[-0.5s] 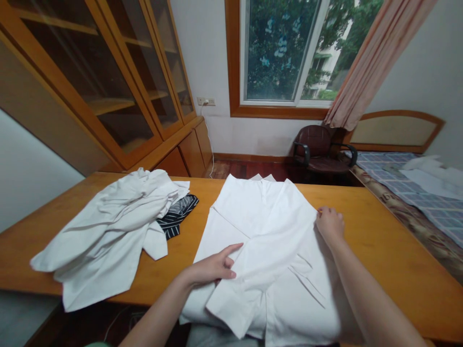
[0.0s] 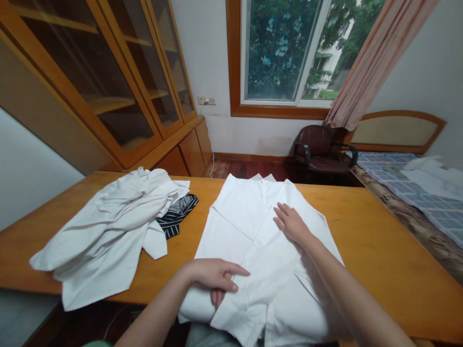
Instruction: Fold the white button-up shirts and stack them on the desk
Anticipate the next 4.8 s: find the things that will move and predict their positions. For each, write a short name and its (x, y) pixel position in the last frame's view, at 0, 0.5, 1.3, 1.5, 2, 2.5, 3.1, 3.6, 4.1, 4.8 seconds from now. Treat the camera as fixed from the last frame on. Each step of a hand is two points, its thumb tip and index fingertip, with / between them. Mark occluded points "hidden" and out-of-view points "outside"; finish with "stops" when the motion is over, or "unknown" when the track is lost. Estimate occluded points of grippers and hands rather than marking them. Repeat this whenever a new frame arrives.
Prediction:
white button-up shirt: (265, 251) (263, 251) (262, 250) (262, 249) (262, 248) (261, 249) (261, 248) (259, 251) (259, 244) (257, 234)
left hand: (241, 291)/(250, 275) (230, 221)/(230, 210) (232, 213)/(232, 204) (234, 207)/(232, 197) (233, 207)/(229, 197) (233, 207)/(229, 197) unknown
right hand: (277, 217)/(275, 208) (271, 221)/(270, 209) (275, 204)/(275, 195) (266, 203)/(268, 195) (288, 196)/(292, 190) (276, 215)/(277, 204) (230, 268)/(228, 246) (277, 223)/(276, 213) (273, 213)/(273, 202) (256, 226)/(255, 212)

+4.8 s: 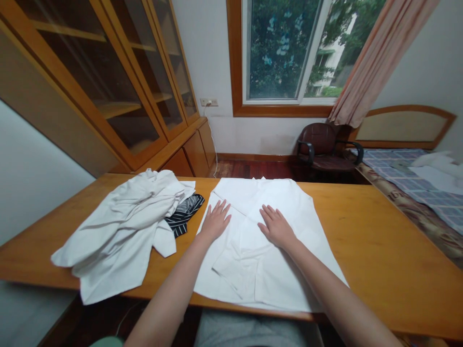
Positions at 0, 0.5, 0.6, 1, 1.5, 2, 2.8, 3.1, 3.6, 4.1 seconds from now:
left hand: (230, 217)/(232, 207) (235, 243)/(234, 222) (236, 247)/(236, 225) (230, 223)/(230, 209) (235, 248)/(235, 222) (226, 234)/(227, 220) (196, 236)/(202, 222) (215, 224)/(217, 221) unknown
right hand: (260, 224)/(259, 212) (294, 222)/(297, 217) (293, 224)/(298, 219) (291, 223)/(286, 224) (285, 245)/(287, 232) (286, 250)/(287, 249) (293, 245)/(296, 243) (289, 239)/(290, 238) (284, 236)/(285, 233) (280, 235)/(282, 229)

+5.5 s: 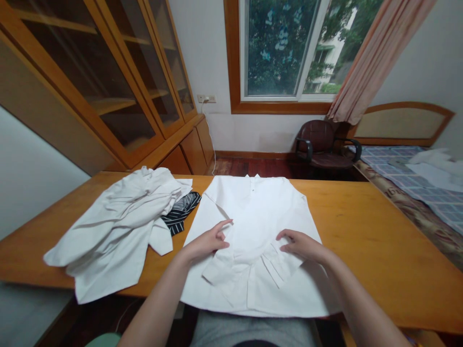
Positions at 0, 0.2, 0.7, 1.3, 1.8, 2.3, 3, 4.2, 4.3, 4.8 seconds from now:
left hand: (228, 246)/(232, 222) (227, 252)/(232, 227) (224, 245)/(229, 222) (229, 212)/(226, 201) (225, 204)/(220, 196) (223, 207)/(221, 201) (230, 253)/(224, 251) (239, 211)/(238, 199) (238, 211)/(236, 199) (226, 209)/(220, 198)
right hand: (283, 249)/(279, 242) (285, 248)/(283, 244) (293, 250)/(289, 247) (298, 245)/(297, 245) (291, 229)/(290, 224) (260, 227)/(261, 212) (263, 222)/(262, 210) (249, 222)/(250, 207) (252, 219)/(253, 206) (289, 204)/(292, 195)

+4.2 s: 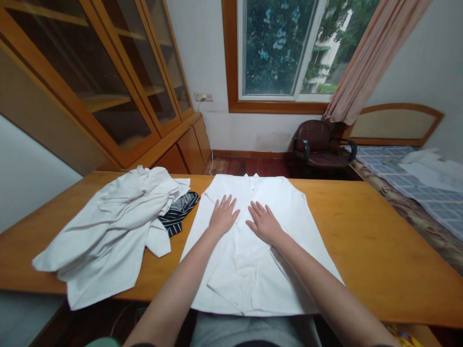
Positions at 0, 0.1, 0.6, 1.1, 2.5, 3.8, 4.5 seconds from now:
white button-up shirt: (254, 233) (254, 233) (256, 233) (256, 234) (287, 236) (284, 234) (282, 241)
left hand: (238, 211)/(237, 199) (237, 211)/(235, 199) (225, 209)/(219, 197) (224, 209)/(218, 197) (257, 256)/(254, 236) (240, 218)/(241, 206) (240, 218)/(240, 208)
right hand: (248, 221)/(249, 207) (251, 219)/(253, 205) (287, 203)/(291, 195) (248, 237)/(250, 220) (308, 223)/(304, 212) (302, 218)/(299, 208) (282, 210)/(281, 201)

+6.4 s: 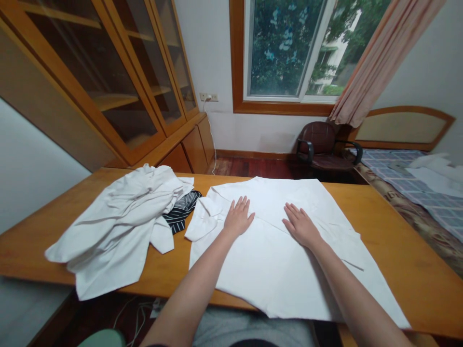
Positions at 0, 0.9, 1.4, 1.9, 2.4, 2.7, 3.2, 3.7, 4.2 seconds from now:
left hand: (254, 213)/(250, 200) (250, 212)/(250, 201) (253, 223)/(252, 209) (237, 220)/(241, 211) (195, 231)/(184, 219) (195, 229)/(188, 215) (197, 223)/(192, 210) (194, 227)/(191, 214) (194, 228)/(191, 215)
right hand: (285, 221)/(284, 208) (279, 220)/(278, 208) (284, 226)/(282, 212) (317, 227)/(315, 214) (318, 227)/(317, 216) (318, 226)/(317, 216) (270, 220)/(266, 219) (250, 216)/(248, 218) (262, 205)/(260, 207)

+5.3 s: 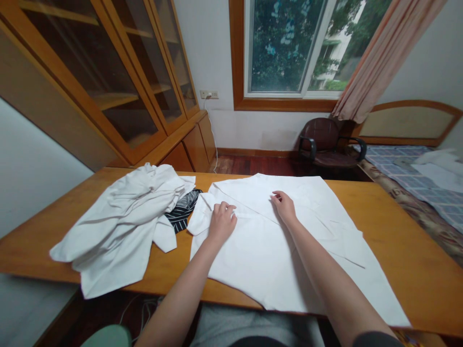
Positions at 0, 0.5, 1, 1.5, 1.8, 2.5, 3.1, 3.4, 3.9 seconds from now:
white button-up shirt: (285, 235) (285, 235) (284, 236) (284, 236) (282, 242) (282, 244) (281, 243) (280, 234) (281, 234)
left hand: (233, 215)/(236, 209) (233, 217)/(238, 210) (233, 217)/(238, 212) (234, 218)/(240, 209) (236, 223)/(241, 215) (237, 223)/(239, 218) (237, 218)/(239, 208) (237, 213)/(239, 204) (193, 219)/(186, 211)
right hand: (273, 196)/(272, 194) (276, 196)/(275, 192) (274, 201)/(279, 182) (275, 195)/(273, 194) (274, 198)/(272, 195) (276, 186)/(274, 181) (275, 197)/(270, 195) (271, 217)/(269, 206) (273, 219)/(271, 209)

